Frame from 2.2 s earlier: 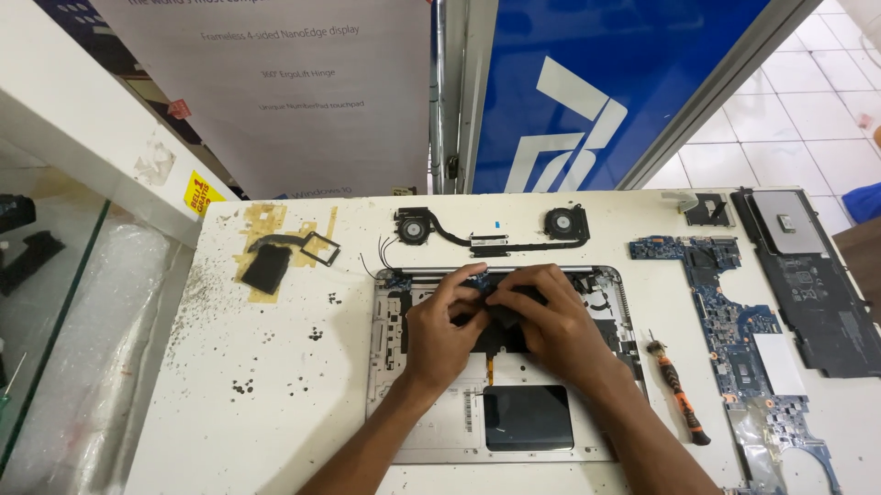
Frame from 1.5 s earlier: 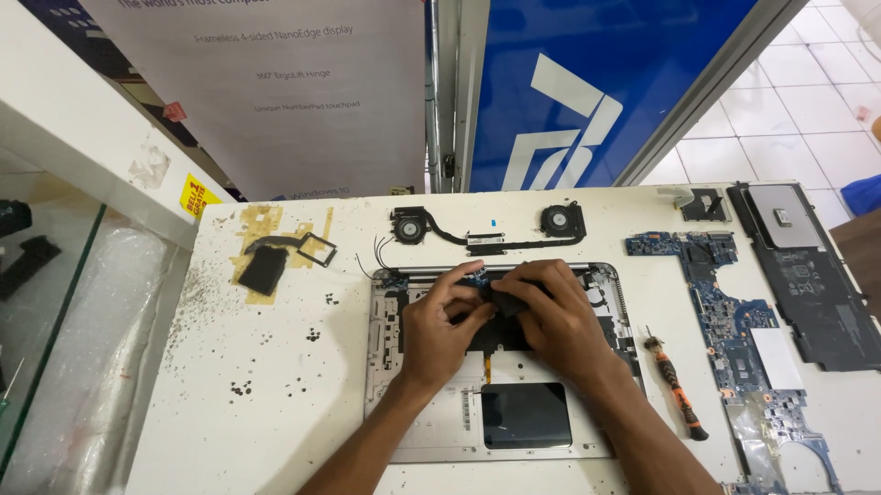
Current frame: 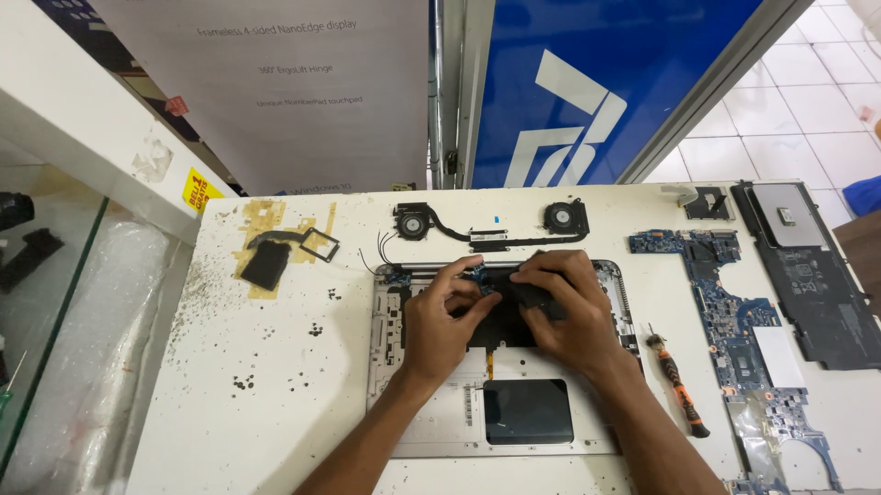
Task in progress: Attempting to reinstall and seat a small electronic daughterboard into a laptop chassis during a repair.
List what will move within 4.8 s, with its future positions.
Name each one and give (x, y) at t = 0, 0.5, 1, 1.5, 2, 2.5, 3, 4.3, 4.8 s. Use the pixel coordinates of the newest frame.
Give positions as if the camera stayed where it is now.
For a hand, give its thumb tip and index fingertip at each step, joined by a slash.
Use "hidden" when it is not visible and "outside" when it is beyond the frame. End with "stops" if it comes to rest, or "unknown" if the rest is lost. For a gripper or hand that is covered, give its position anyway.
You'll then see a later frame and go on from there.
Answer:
black cleaning cloth: (534, 297) (510, 305) (510, 305) (513, 295) (514, 291) (505, 303) (503, 303) (515, 300) (516, 298)
right hand: (527, 288)/(513, 280) (506, 303)/(496, 292) (505, 306)/(494, 294) (524, 287)/(505, 284) (525, 285)/(507, 282) (511, 299)/(495, 293) (508, 305)/(489, 291) (520, 291)/(500, 291) (522, 287)/(502, 286)

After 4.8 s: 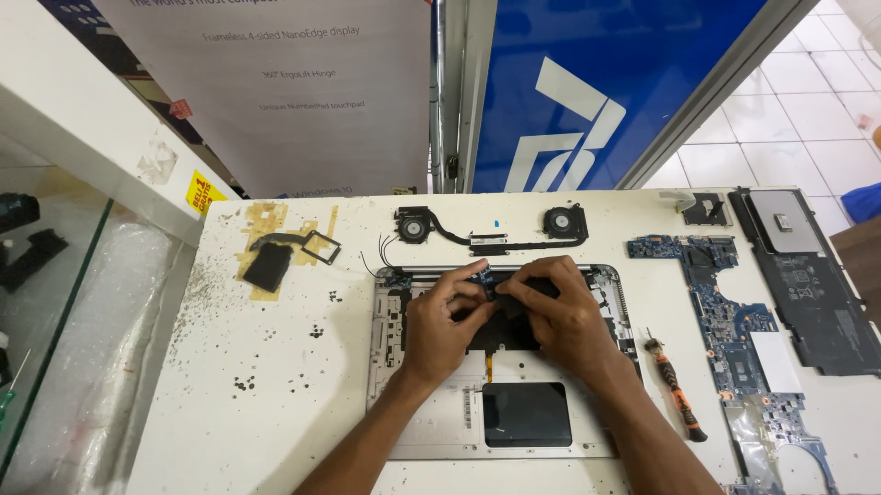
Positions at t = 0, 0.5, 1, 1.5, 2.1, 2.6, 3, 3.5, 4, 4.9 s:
black cleaning cloth: (516, 301) (515, 299) (511, 307) (526, 293) (526, 293) (522, 295) (519, 298) (526, 293) (525, 293) (531, 283)
left hand: (489, 305)/(482, 259) (490, 305)/(483, 260) (492, 306)/(483, 261) (492, 303)/(480, 260) (492, 304)/(481, 261) (506, 313)/(480, 269) (492, 290)/(467, 283) (484, 284)/(462, 284) (485, 288)/(465, 274) (492, 293)/(469, 281)
right hand: (521, 290)/(502, 289) (522, 292)/(498, 288) (518, 291)/(499, 291) (527, 282)/(506, 284) (524, 288)/(507, 287) (520, 293)/(505, 285) (516, 297)/(506, 289) (531, 293)/(510, 278) (530, 298)/(507, 283) (539, 290)/(511, 273)

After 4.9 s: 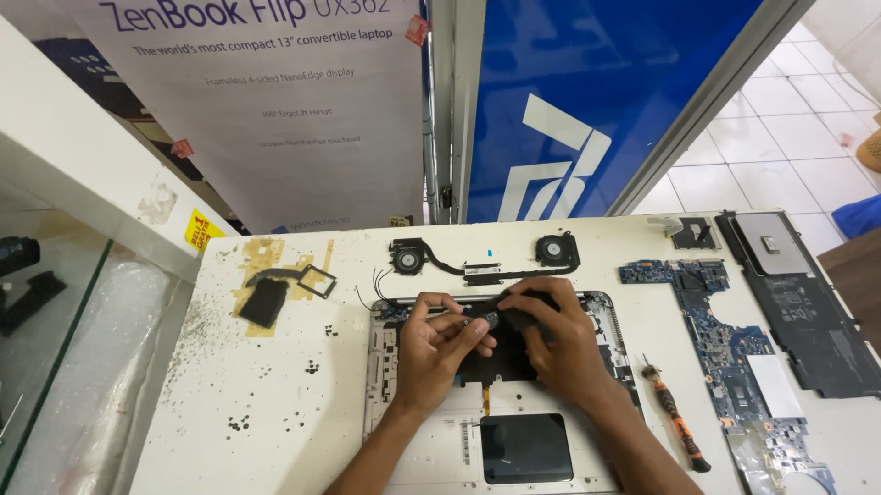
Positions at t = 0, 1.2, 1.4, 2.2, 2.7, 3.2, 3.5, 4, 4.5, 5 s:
black cleaning cloth: (522, 315) (514, 332) (512, 331) (517, 328) (512, 331) (521, 329) (514, 332) (533, 330) (519, 334) (520, 329)
left hand: (484, 326)/(461, 313) (480, 322)/(459, 308) (480, 320)/(465, 299) (491, 338)/(477, 292) (494, 342)/(480, 296) (492, 339)/(476, 295) stops
right hand: (531, 321)/(502, 305) (510, 334)/(496, 327) (509, 337)/(494, 323) (514, 333)/(498, 321) (505, 336)/(493, 329) (511, 331)/(500, 325) (502, 338)/(493, 332) (518, 329)/(507, 318) (512, 331)/(499, 322) (512, 332)/(501, 325)

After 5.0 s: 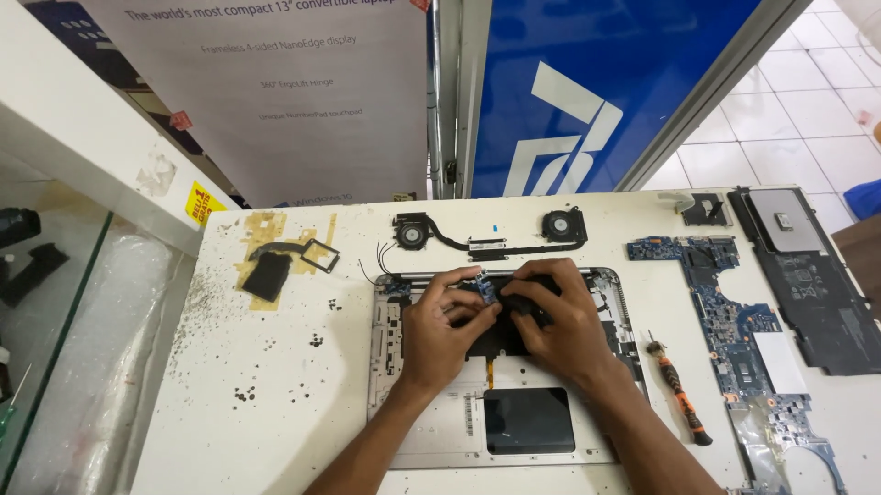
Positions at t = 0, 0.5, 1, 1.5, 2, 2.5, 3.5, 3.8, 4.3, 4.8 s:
black cleaning cloth: (526, 302) (518, 295) (525, 295) (540, 289) (532, 295) (533, 297) (524, 300) stops
left hand: (496, 310)/(478, 267) (496, 311)/(479, 267) (500, 316)/(490, 272) (502, 315)/(494, 272) (495, 314)/(501, 266) (498, 313)/(506, 267) (487, 300)/(496, 276) stops
right hand: (518, 306)/(507, 298) (516, 300)/(504, 296) (517, 295)/(505, 291) (530, 286)/(519, 279) (519, 287)/(512, 279) (518, 294)/(513, 286) (513, 294)/(504, 288) stops

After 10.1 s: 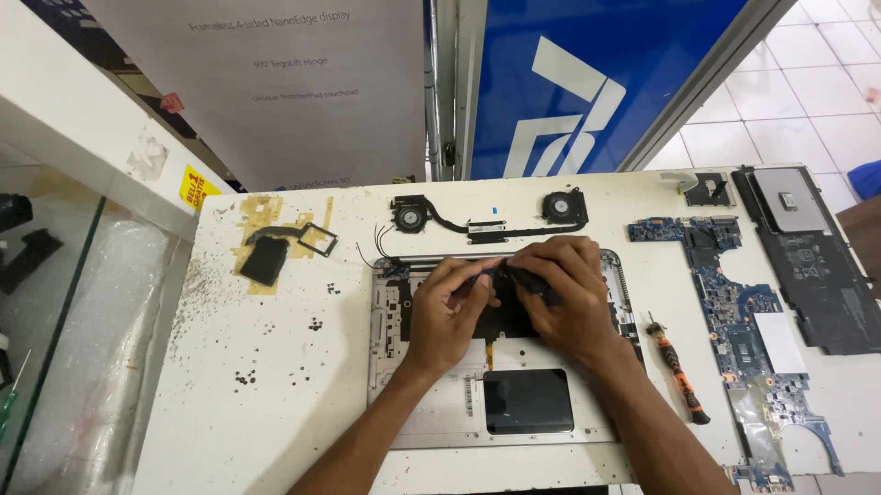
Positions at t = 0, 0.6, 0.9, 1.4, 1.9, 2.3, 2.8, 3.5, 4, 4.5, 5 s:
small blue daughterboard: (493, 275) (482, 275) (484, 275) (485, 273) (494, 277) (500, 277) (514, 292) (510, 297) (507, 301) (503, 297) (507, 292)
black cleaning cloth: (530, 282) (523, 280) (520, 276) (521, 299) (533, 287) (540, 285) (547, 275) (543, 305) (549, 288) (547, 293) (550, 284)
left hand: (487, 279)/(497, 259) (487, 283)/(492, 255) (486, 284)/(489, 251) (487, 286)/(472, 251) (489, 280)/(484, 266) (495, 284)/(494, 255) (518, 317)/(512, 268) (513, 311)/(519, 272) (511, 315)/(518, 277) (512, 309)/(520, 273) (509, 309)/(513, 270)
right hand: (521, 269)/(513, 262) (529, 266)/(506, 270) (529, 269)/(506, 269) (503, 303)/(495, 298) (514, 281)/(505, 276) (515, 280)/(518, 269) (523, 271)/(531, 260) (510, 296)/(513, 282) (523, 283)/(519, 274) (518, 287)/(514, 276) (524, 280)/(521, 270)

